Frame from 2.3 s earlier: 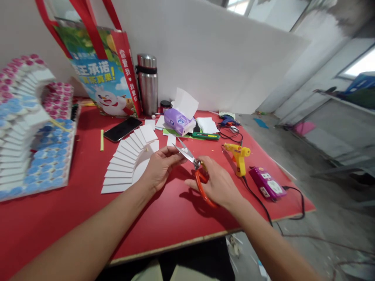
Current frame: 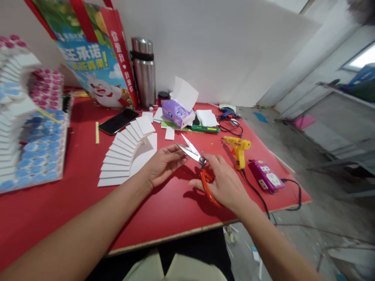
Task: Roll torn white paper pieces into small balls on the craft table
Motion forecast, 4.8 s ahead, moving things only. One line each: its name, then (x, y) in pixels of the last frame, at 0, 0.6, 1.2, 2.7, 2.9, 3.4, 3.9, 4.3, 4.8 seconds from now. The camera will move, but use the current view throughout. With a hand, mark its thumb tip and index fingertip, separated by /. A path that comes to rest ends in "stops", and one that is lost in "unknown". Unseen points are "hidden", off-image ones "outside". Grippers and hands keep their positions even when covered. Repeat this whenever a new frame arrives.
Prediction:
scissors with red and yellow handles: (203, 165) (203, 166) (213, 161) (192, 146) stops
small round white paper wad: (183, 153) (184, 153) (186, 150) (185, 153) (184, 154) (185, 151) (183, 152) (183, 150) (171, 151)
left hand: (188, 153)/(187, 149) (186, 152)/(185, 150) (185, 153)/(186, 146) (187, 157)/(189, 153) (188, 156)/(189, 153) (188, 154)/(188, 148) (185, 151)/(185, 148) (184, 153)/(184, 151) (171, 151)/(169, 152)
right hand: (190, 178)/(201, 159) (192, 175)/(200, 161) (201, 167)/(207, 160) (186, 151)/(191, 158) (186, 152)/(191, 158) (187, 148)/(189, 154) (183, 150)/(187, 157) (192, 141)/(189, 152) (185, 158)/(184, 156)

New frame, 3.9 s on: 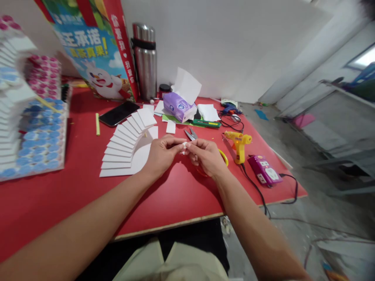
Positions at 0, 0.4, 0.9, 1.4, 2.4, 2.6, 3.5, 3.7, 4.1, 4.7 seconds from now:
small round white paper wad: (185, 145) (184, 143) (172, 144) (166, 140) hidden hidden (163, 140) (163, 140) hidden hidden
white tissue sheet: (187, 84) (187, 84) (187, 84) (187, 84) (187, 84) (187, 84) (199, 52) (203, 39) (195, 125) (186, 137)
left hand: (186, 144)/(187, 142) (186, 146)/(186, 144) (172, 144)/(170, 146) (162, 141)/(163, 144) (171, 141)/(180, 137) (182, 145)/(188, 145) (196, 169)/(191, 173) (191, 155)/(188, 162) (173, 122)/(188, 131) (171, 131)/(169, 113)
right hand: (185, 143)/(188, 150) (194, 134)/(190, 145) (186, 151)/(185, 150) (194, 144)/(192, 145) unknown

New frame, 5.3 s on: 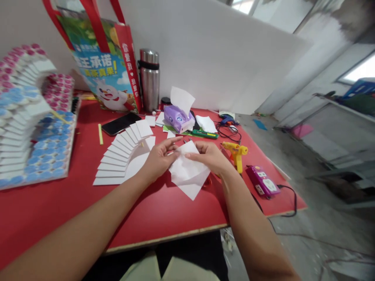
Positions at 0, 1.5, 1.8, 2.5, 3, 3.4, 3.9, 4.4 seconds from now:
white tissue sheet: (190, 169) (202, 169) (181, 159) (184, 149) (188, 145) (184, 149) (187, 174) (188, 166)
left hand: (183, 153)/(183, 138) (185, 152)/(181, 136) (175, 143)/(172, 152) (171, 138)/(172, 138) (166, 140)/(166, 141) (159, 141)/(162, 140) (171, 149)/(175, 153) (171, 145)/(178, 143)
right hand: (187, 153)/(186, 148) (187, 149)/(189, 152) (187, 146)/(186, 153) (199, 144)/(200, 135) (204, 142)/(207, 139) (207, 146)/(204, 143) (190, 142)/(180, 144) (185, 155)/(181, 153)

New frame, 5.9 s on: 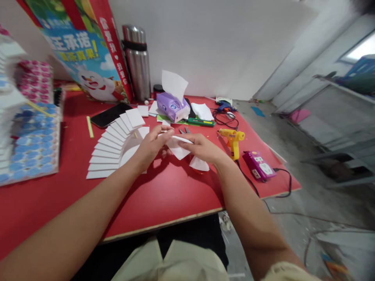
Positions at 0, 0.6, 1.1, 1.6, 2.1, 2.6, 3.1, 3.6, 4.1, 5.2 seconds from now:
white tissue sheet: (184, 149) (189, 159) (194, 159) (197, 163) (201, 165) (193, 165) (189, 165) (169, 142) (193, 162) (191, 158)
left hand: (174, 134)/(174, 132) (177, 141)/(181, 141) (173, 138)/(181, 134) (183, 139)/(176, 152) (175, 148)/(175, 151) (180, 141)/(176, 153) (175, 140)/(173, 149) (171, 139)/(168, 146) (173, 139)/(172, 147) (174, 136)/(174, 139)
right hand: (177, 144)/(169, 141) (178, 148)/(171, 142) (177, 138)/(178, 144) (179, 147)/(180, 151) (180, 141)/(187, 150) (181, 145)/(185, 153) (179, 139)/(183, 147) (174, 142)/(176, 146) (176, 139)/(179, 145) (173, 134)/(177, 137)

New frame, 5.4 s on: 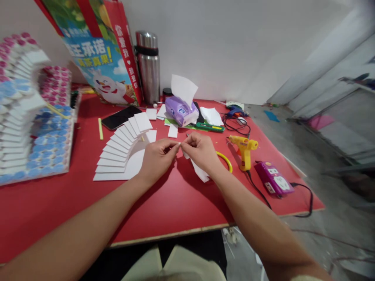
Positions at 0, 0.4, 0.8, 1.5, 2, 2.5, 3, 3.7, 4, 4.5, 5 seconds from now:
left hand: (180, 145)/(181, 150) (178, 149)/(182, 150) (183, 143)/(185, 142) (183, 144)/(186, 144) (182, 143)/(181, 142) (178, 142)/(178, 143) (179, 145)/(186, 141) (182, 144)/(186, 142) (181, 142)/(182, 146) (182, 144)/(185, 144) (182, 146)/(187, 145)

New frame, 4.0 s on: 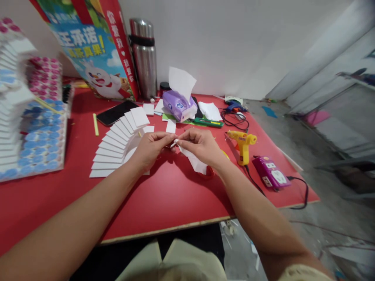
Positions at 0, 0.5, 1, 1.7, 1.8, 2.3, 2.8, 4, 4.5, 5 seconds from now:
white tissue sheet: (195, 160) (196, 161) (204, 162) (190, 163) (188, 163) (191, 161) (192, 161) (198, 159) (192, 164) (199, 160)
left hand: (179, 137)/(180, 141) (181, 139)/(183, 139) (180, 141)/(185, 140) (180, 139)/(181, 139) (178, 138)/(181, 138) (180, 138)/(186, 133) (181, 139)/(184, 138) (179, 136)/(181, 135) (178, 137)/(184, 136) (181, 141)/(184, 136)
right hand: (176, 141)/(178, 143) (178, 139)/(181, 141) (182, 134)/(177, 145) (181, 140)/(184, 145) (179, 139)/(181, 144) (181, 135)/(183, 140) (180, 138)/(183, 142) (178, 137)/(181, 145) (179, 138)/(181, 148) (181, 141)/(182, 148)

